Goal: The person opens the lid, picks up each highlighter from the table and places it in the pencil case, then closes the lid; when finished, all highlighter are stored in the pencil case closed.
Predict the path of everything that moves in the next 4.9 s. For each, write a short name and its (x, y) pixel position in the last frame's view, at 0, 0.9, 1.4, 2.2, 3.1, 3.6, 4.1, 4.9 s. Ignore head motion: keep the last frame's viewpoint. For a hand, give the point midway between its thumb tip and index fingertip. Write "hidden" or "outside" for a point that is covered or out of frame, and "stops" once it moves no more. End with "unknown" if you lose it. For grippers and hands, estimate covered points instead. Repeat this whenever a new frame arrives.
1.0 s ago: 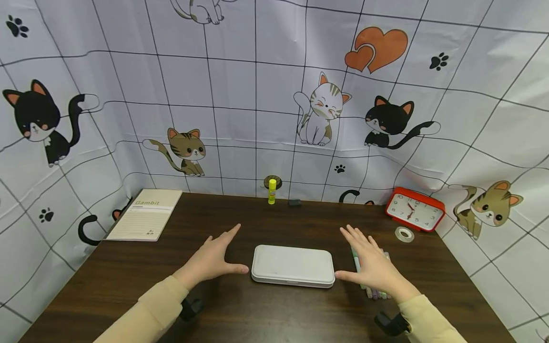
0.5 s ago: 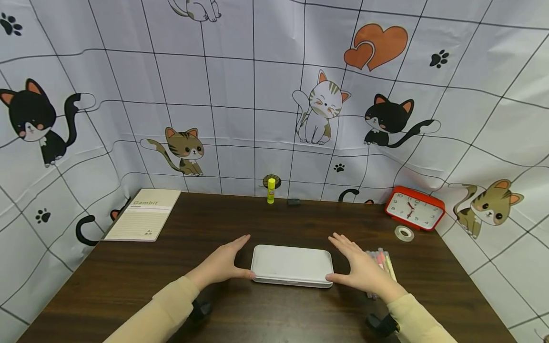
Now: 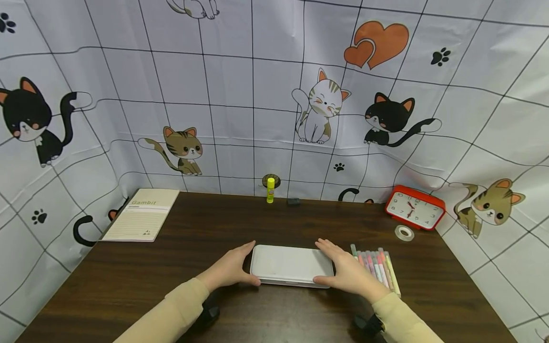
right hand: (310, 259) (288, 267) stops

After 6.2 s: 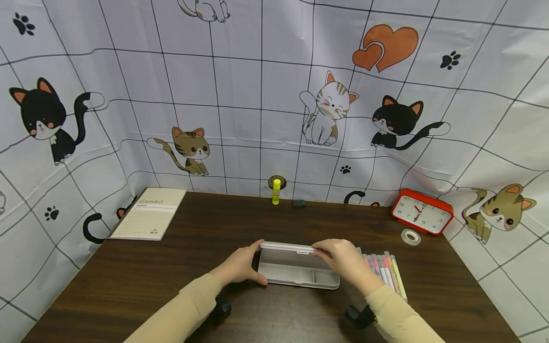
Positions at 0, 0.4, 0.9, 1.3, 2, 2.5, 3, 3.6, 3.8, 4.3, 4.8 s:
white pencil case: (298, 267) (298, 265) (299, 263) (299, 261) (300, 258) (300, 255) stops
right hand: (308, 250) (321, 245) (327, 239) (331, 234) (335, 229) (334, 224) (332, 221) (330, 220) stops

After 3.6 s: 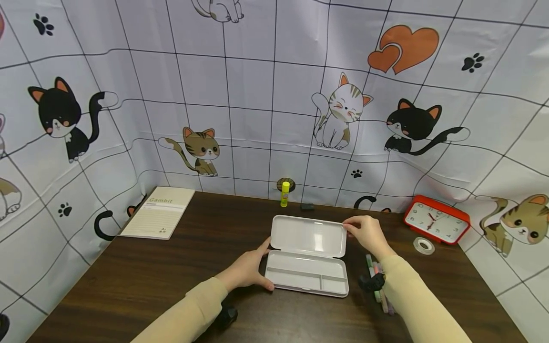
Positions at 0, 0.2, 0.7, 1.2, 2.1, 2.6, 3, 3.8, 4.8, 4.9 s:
right hand: (340, 225) (340, 225) (338, 223) (338, 223) (348, 224) (367, 236) (384, 254) (407, 281) (413, 284) (414, 283)

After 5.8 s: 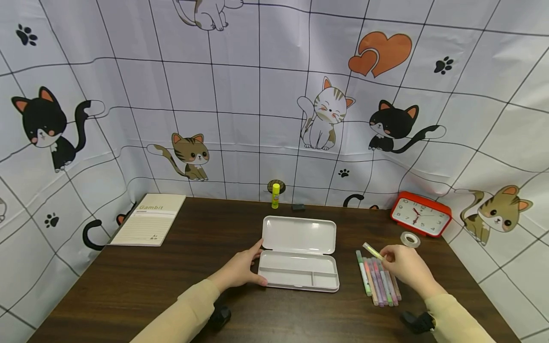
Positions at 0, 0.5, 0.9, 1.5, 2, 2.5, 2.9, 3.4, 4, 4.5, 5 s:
yellow highlighter: (386, 261) (363, 256) (342, 256) (311, 258) (306, 258) (307, 268) stops
right hand: (378, 259) (353, 254) (332, 254) (308, 258) (301, 257) (303, 254) (312, 250) (326, 249) (350, 257) (371, 262) (384, 266)

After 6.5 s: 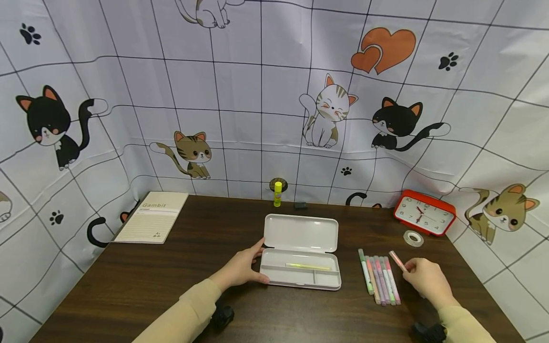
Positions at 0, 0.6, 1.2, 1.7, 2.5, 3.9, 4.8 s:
orange highlighter: (409, 274) (397, 264) (374, 256) (355, 256) (320, 261) (309, 261) (309, 261)
right hand: (401, 271) (386, 261) (365, 256) (346, 255) (315, 259) (321, 250) (353, 256)

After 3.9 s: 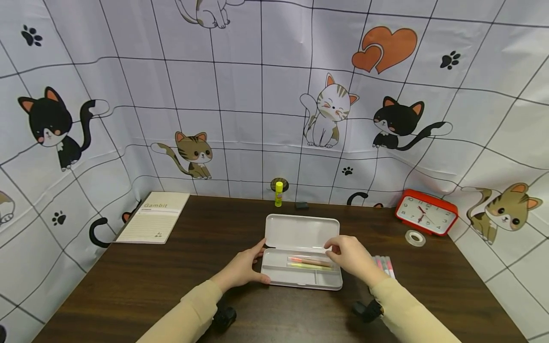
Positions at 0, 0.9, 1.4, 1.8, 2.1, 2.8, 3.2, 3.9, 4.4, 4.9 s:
pink highlighter: (395, 281) (395, 281) (395, 281) (395, 281) (395, 281) (400, 281) (404, 280) (403, 274) (385, 266) (365, 261)
right hand: (322, 250) (354, 256) (371, 262) (384, 268) (386, 271) (394, 273) (397, 275) (393, 270) (375, 262) (355, 258)

